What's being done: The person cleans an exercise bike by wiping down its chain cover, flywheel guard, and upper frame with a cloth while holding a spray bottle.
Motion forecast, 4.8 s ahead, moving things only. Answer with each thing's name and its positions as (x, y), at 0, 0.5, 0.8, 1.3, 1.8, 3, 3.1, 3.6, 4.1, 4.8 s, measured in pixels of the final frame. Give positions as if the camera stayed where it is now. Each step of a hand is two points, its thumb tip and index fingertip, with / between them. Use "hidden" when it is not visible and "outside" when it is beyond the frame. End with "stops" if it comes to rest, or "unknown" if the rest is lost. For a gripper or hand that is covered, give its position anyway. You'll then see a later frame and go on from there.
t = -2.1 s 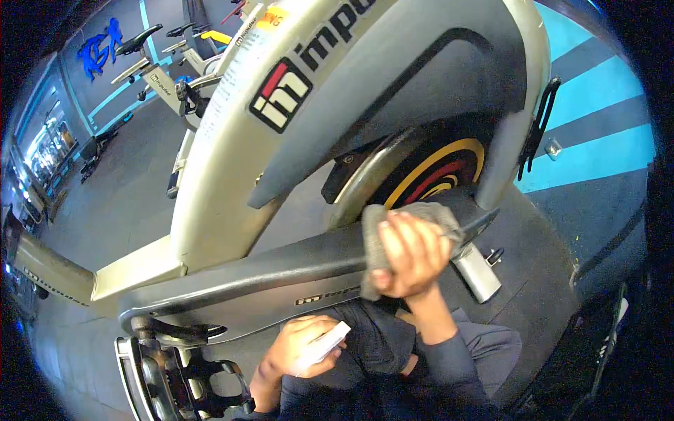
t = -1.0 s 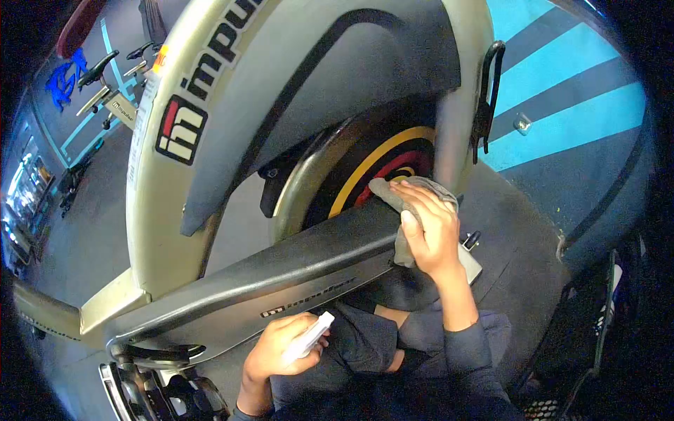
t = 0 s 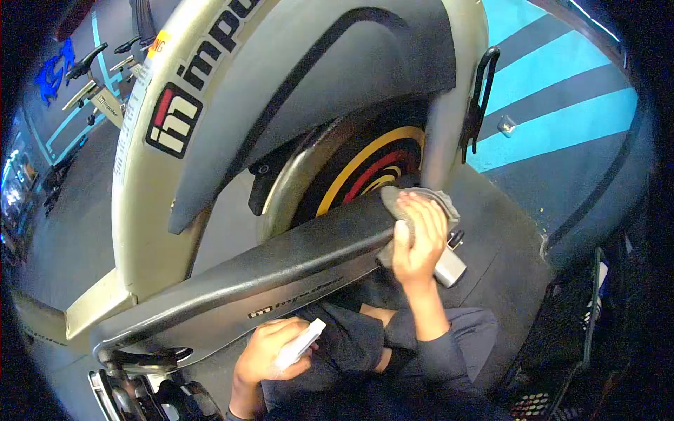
gray cloth: (417, 221) (346, 243) (418, 217) (413, 212) (400, 220) (262, 266) (267, 266) (396, 223) (287, 260) (282, 268)
spray bottle with white nozzle: (300, 345) (301, 349) (303, 344) (307, 343) (296, 349) (261, 365) (265, 365) (264, 351) stops
left hand: (309, 355)/(315, 334) (310, 360)/(315, 335) (311, 356)/(315, 332) (315, 357)/(317, 335) (302, 355)/(310, 340) (277, 361)/(281, 347) (280, 362)/(283, 346) (280, 351)/(282, 337) (282, 356)/(287, 345) (283, 352)/(287, 341)
right hand: (395, 222)/(401, 200) (312, 278)/(314, 235) (401, 222)/(408, 198) (373, 208)/(398, 185) (363, 232)/(372, 197) (230, 311)/(216, 269) (234, 310)/(220, 270) (381, 222)/(374, 203) (254, 304)/(235, 272) (254, 295)/(240, 262)

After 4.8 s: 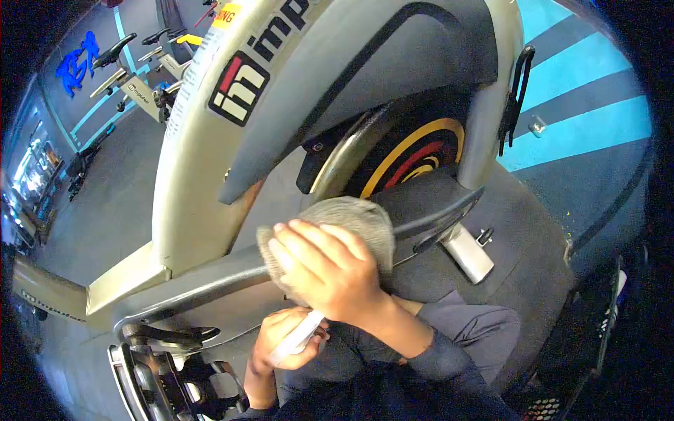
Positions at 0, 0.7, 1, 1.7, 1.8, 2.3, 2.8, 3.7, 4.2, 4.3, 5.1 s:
gray cloth: (327, 246) (440, 212) (309, 244) (442, 208) (434, 212) (347, 236) (435, 208) (356, 231) (406, 220) (359, 234) (449, 207)
spray bottle with white nozzle: (297, 338) (301, 334) (298, 341) (305, 332) (304, 332) (303, 334) (311, 330) (303, 340) (309, 333) stops
right hand: (296, 274)/(286, 239) (428, 210)/(421, 190) (279, 285)/(261, 255) (431, 205)/(425, 184) (417, 212)/(412, 188) (312, 272)/(305, 232) (410, 217)/(411, 188) (326, 274)/(320, 226) (381, 243)/(380, 210) (328, 274)/(319, 231) (433, 219)/(438, 187)

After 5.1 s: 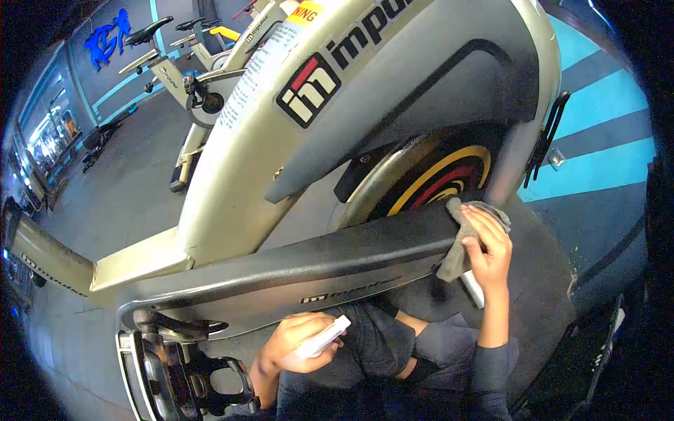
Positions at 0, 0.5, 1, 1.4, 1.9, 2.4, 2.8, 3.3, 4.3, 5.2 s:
gray cloth: (472, 232) (332, 252) (474, 227) (397, 247) (398, 244) (443, 233) (349, 250) (462, 237) stops
spray bottle with white nozzle: (321, 338) (321, 349) (339, 337) (336, 339) (332, 340) (336, 338) (333, 343) (354, 336) (367, 328) (361, 330)
left hand: (334, 344)/(340, 332) (333, 351)/(338, 338) (346, 344)/(353, 329) (345, 348)/(350, 331) (341, 345)/(349, 330) (344, 347)/(348, 329) (344, 349)/(352, 328) (359, 345)/(366, 329) (372, 342)/(378, 320) (368, 342)/(373, 321)
right hand: (456, 241)/(463, 211) (289, 291)/(277, 248) (464, 223)/(462, 205) (363, 277)/(364, 238) (365, 266)/(368, 229) (423, 241)/(420, 217) (313, 291)/(300, 250) (446, 236)/(463, 208) (424, 220)/(461, 208) (430, 226)/(466, 208)

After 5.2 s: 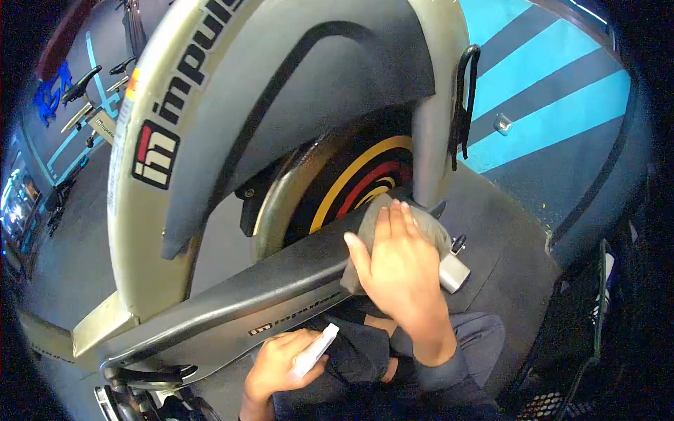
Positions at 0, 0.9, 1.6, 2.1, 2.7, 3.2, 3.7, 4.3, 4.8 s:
gray cloth: (394, 242) (304, 278) (389, 241) (229, 301) (361, 255) (231, 307) (321, 273) (279, 284) (282, 276)
spray bottle with white nozzle: (314, 350) (305, 362) (305, 365) (289, 390) (289, 376) (281, 383) (284, 373) (257, 359) (247, 354)
left hand: (325, 361)/(323, 340) (318, 368)/(316, 347) (314, 371)/(310, 353) (299, 392)/(297, 367) (295, 379)/(295, 361) (291, 382)/(291, 367) (295, 378)/(291, 358) (273, 368)/(275, 347) (258, 360)/(261, 337)
right hand: (350, 238)/(391, 208) (296, 313)/(261, 275) (387, 253)/(367, 228) (218, 334)/(189, 306) (346, 277)/(338, 245) (222, 330)/(199, 317) (313, 291)/(290, 278) (254, 314)/(239, 267) (256, 324)/(240, 268)

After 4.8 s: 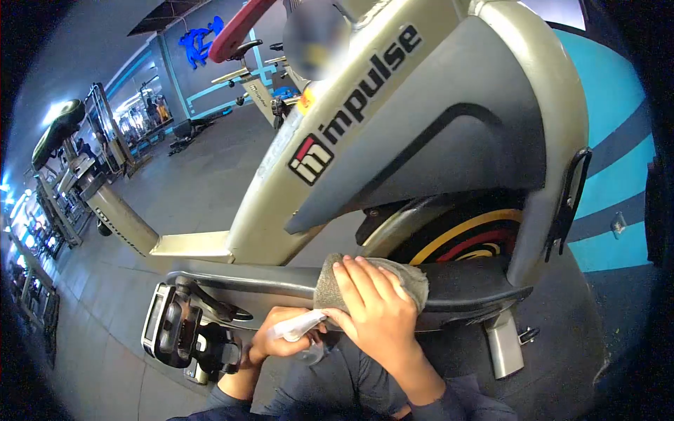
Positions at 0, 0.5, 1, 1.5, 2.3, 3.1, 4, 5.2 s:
gray cloth: (369, 287) (369, 290) (369, 289) (372, 293) (459, 309) (455, 314) (463, 91) (507, 55)
spray bottle with white nozzle: (302, 330) (298, 330) (300, 334) (290, 347) (308, 331) (313, 347) (331, 334) (328, 335)
left hand: (307, 340)/(322, 325) (302, 338)/(322, 315) (305, 340)/(321, 329) (309, 354)/(313, 315) (361, 333)/(296, 211) (340, 360)/(327, 282) (335, 344)/(342, 305) (333, 347)/(345, 310)
right hand: (327, 312)/(340, 265) (326, 308)/(341, 266) (331, 318)/(335, 268) (352, 319)/(328, 288) (429, 329)/(441, 294) (425, 335)/(444, 298) (422, 154)/(422, 45) (505, 111)/(467, 30)

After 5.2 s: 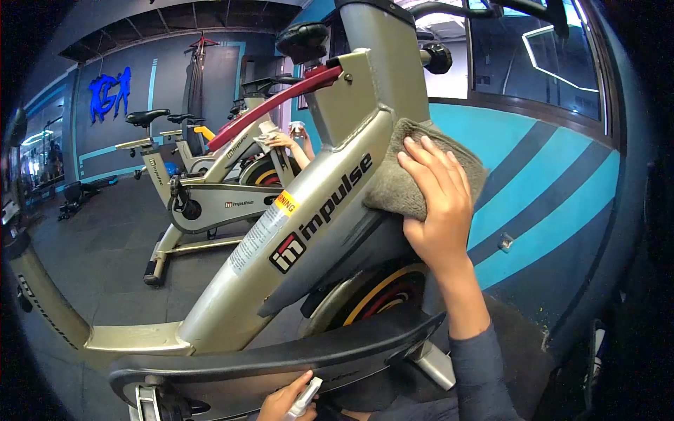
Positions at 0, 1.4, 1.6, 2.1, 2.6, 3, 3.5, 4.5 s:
gray cloth: (424, 172) (311, 291) (316, 290) (403, 192) (350, 276) (411, 227) (396, 257) (373, 285)
spray bottle with white nozzle: (304, 398) (303, 399) (300, 400) (305, 399) (300, 399) (312, 375) (313, 379) (315, 382)
left hand: (311, 407)/(312, 372) (313, 411)/(308, 373) (308, 410)/(308, 372) (314, 410)/(309, 372) (309, 405)/(311, 367) (324, 384)/(314, 334) (324, 388)/(315, 336) (325, 391)/(317, 338)
right hand: (418, 205)/(403, 158) (288, 322)/(281, 308) (296, 325)/(287, 313) (398, 223)/(381, 186) (332, 299)/(322, 289) (403, 243)/(395, 215) (379, 271)/(373, 256) (356, 298)/(345, 288)

